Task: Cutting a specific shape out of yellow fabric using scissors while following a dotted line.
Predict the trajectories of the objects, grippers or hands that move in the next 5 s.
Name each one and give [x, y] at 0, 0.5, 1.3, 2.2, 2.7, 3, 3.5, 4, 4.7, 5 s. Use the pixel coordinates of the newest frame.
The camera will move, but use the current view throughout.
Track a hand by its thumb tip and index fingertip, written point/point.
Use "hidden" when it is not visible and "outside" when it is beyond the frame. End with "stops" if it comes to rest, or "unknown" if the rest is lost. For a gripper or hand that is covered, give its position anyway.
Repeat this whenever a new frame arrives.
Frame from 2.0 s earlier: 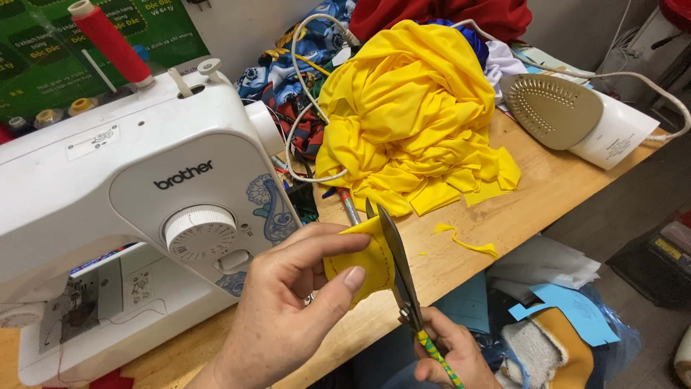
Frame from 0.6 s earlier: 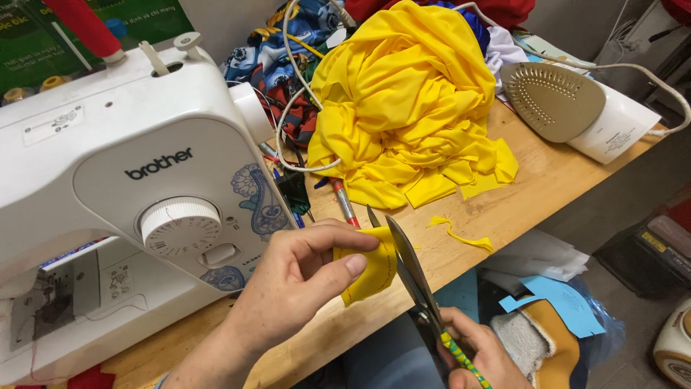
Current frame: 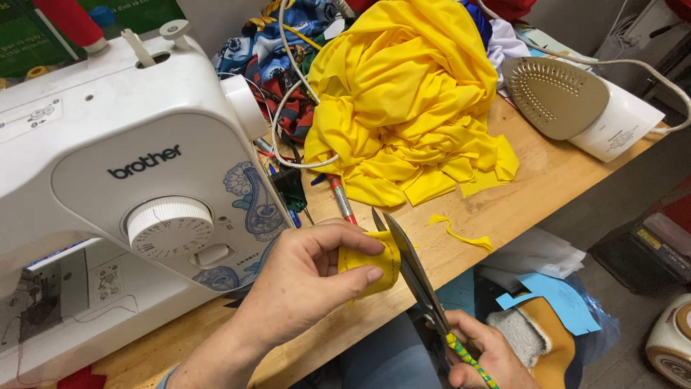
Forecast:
scissors with green and yellow handles: [433, 309] [433, 310] [436, 316] [438, 312] [432, 317] [431, 315] [430, 316] [435, 323] [442, 321] [442, 318]
small stitched yellow fabric piece: [371, 263] [372, 259] [365, 255] [365, 265] [370, 265] [369, 269] [365, 271] [360, 276] stops
left hand: [379, 271]/[384, 253] [377, 248]/[368, 232] [369, 243]/[356, 223] [371, 249]/[357, 232] [373, 249]/[356, 235] [374, 252]/[357, 237] [372, 254]/[357, 240] [370, 262]/[355, 242] stops
right hand: [450, 361]/[421, 322] [448, 358]/[426, 326] [450, 358]/[429, 327] [450, 362]/[435, 319] [447, 372]/[424, 328] [439, 367]/[423, 330] [445, 360]/[424, 327] [448, 371]/[431, 335] [461, 361]/[436, 332] [465, 354]/[436, 334]

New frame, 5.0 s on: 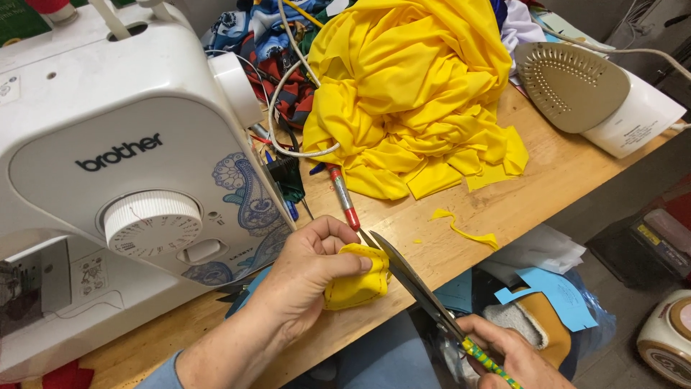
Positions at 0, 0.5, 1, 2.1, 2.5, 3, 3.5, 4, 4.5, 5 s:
scissors with green and yellow handles: [445, 322] [446, 319] [477, 305] [550, 347] [537, 375] [524, 378] [519, 375] [525, 377] [518, 378] [494, 381]
small stitched yellow fabric piece: [358, 277] [361, 274] [355, 265] [347, 294] [355, 324] [326, 353] [320, 355] [325, 356] [330, 361] [329, 368]
left hand: [370, 264]/[355, 242] [373, 260]/[360, 239] [367, 257]/[357, 233] [341, 281]/[330, 249] [358, 329]/[346, 292] [318, 350]/[316, 312] [310, 350]/[315, 317] [315, 350]/[320, 320] [315, 356]/[331, 325] [310, 362]/[340, 327]
right hand: [469, 363]/[438, 336] [464, 358]/[441, 334] [503, 360]/[479, 324] outside/[574, 330] outside/[548, 365] outside/[534, 369] outside/[528, 377] outside/[527, 378] outside/[529, 367] outside/[500, 377]

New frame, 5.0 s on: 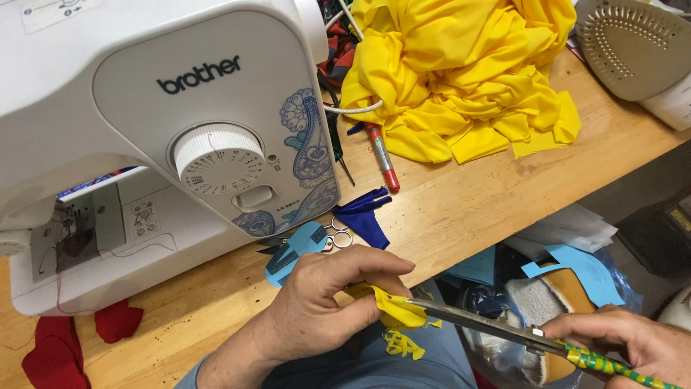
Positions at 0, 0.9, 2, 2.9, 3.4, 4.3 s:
scissors with green and yellow handles: [534, 340] [543, 344] [542, 341] [538, 339] [520, 330] [493, 220]
small stitched yellow fabric piece: [393, 307] [383, 281] [383, 282] [388, 287] [396, 281] [369, 263]
left hand: [371, 302]/[406, 269] [386, 278]/[388, 231] [386, 279]/[390, 232] [393, 284]/[399, 241] [399, 277]/[409, 236] [374, 265]/[367, 225]
right hand: [600, 380]/[538, 338] [580, 385]/[549, 367] [595, 386]/[552, 355] [587, 387]/[550, 329] [584, 359]/[525, 336] [505, 272]/[504, 232]

